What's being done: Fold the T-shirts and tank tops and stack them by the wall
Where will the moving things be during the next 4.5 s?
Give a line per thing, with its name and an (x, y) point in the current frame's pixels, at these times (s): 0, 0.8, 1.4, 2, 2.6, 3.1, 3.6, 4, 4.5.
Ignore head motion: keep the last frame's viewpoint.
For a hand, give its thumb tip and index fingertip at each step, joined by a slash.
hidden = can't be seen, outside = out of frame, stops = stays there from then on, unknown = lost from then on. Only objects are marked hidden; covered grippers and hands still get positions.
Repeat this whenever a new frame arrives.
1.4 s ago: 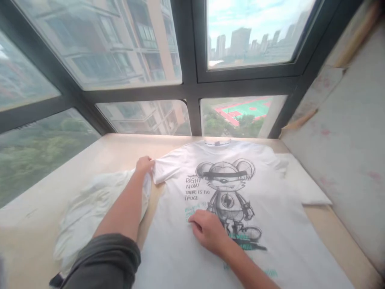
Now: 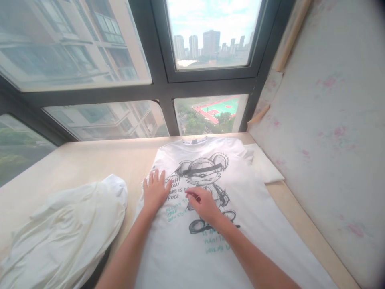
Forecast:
right hand: (192, 195)/(187, 193) (247, 138)/(248, 137) unknown

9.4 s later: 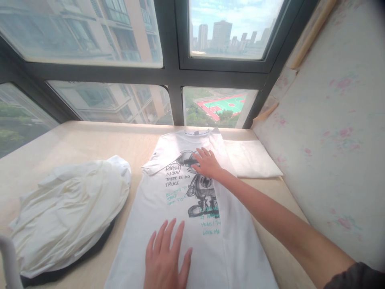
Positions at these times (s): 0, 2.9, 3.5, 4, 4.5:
white T-shirt with cartoon mouse print: (192, 205) (200, 215) (203, 209) (200, 205) (199, 202)
left hand: (179, 243)/(177, 221) outside/(206, 270) (205, 189)/(204, 180) (205, 158)/(201, 157) (201, 157)/(199, 151)
right hand: (193, 165)/(193, 154) (204, 186)/(201, 178) outside/(212, 266) unknown

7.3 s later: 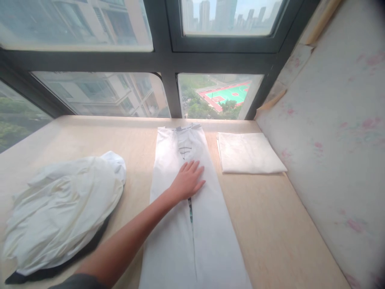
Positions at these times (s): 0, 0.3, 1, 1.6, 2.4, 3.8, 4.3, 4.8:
white T-shirt with cartoon mouse print: (189, 201) (191, 211) (195, 216) (196, 219) (195, 220) hidden (190, 220) (190, 211)
left hand: (204, 179)/(205, 166) (204, 182)/(205, 168) (204, 172)/(204, 159) (202, 170)/(201, 157) (193, 207)/(191, 188) unknown

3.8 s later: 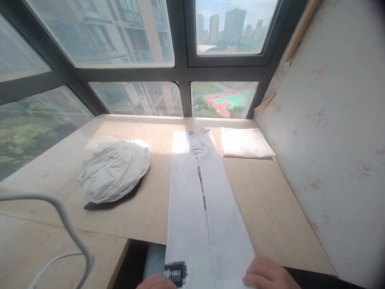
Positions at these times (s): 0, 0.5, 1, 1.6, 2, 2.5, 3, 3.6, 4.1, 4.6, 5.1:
white T-shirt with cartoon mouse print: hidden (197, 180) (197, 179) (198, 180) (201, 204) (204, 207) (200, 206) (201, 207) (200, 208) (202, 215) (198, 181)

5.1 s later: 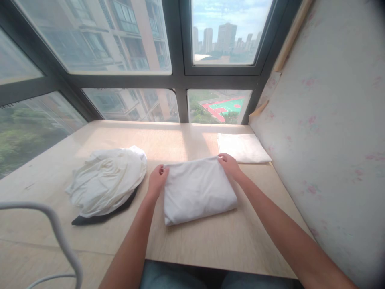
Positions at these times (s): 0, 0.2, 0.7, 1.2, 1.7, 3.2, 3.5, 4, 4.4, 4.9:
white T-shirt with cartoon mouse print: (197, 189) (198, 190) (196, 187) (196, 187) (197, 189) (199, 192) (196, 193) (196, 199) (204, 212) (234, 145)
left hand: (169, 169)/(168, 170) (173, 173)/(170, 165) (181, 178)/(177, 167) (188, 193)/(183, 180) (164, 202)/(162, 195) (191, 203)/(193, 188) (185, 198)/(180, 185) (169, 202)/(166, 198) (180, 211)/(174, 206) (208, 142)/(204, 140)
right hand: (218, 161)/(217, 157) (219, 168)/(216, 159) (211, 175)/(209, 166) (209, 187)/(212, 174) (226, 192)/(229, 182) (210, 191)/(205, 181) (210, 186)/(210, 176) (224, 189)/(226, 190) (235, 201)/(233, 199) (267, 142)/(267, 137)

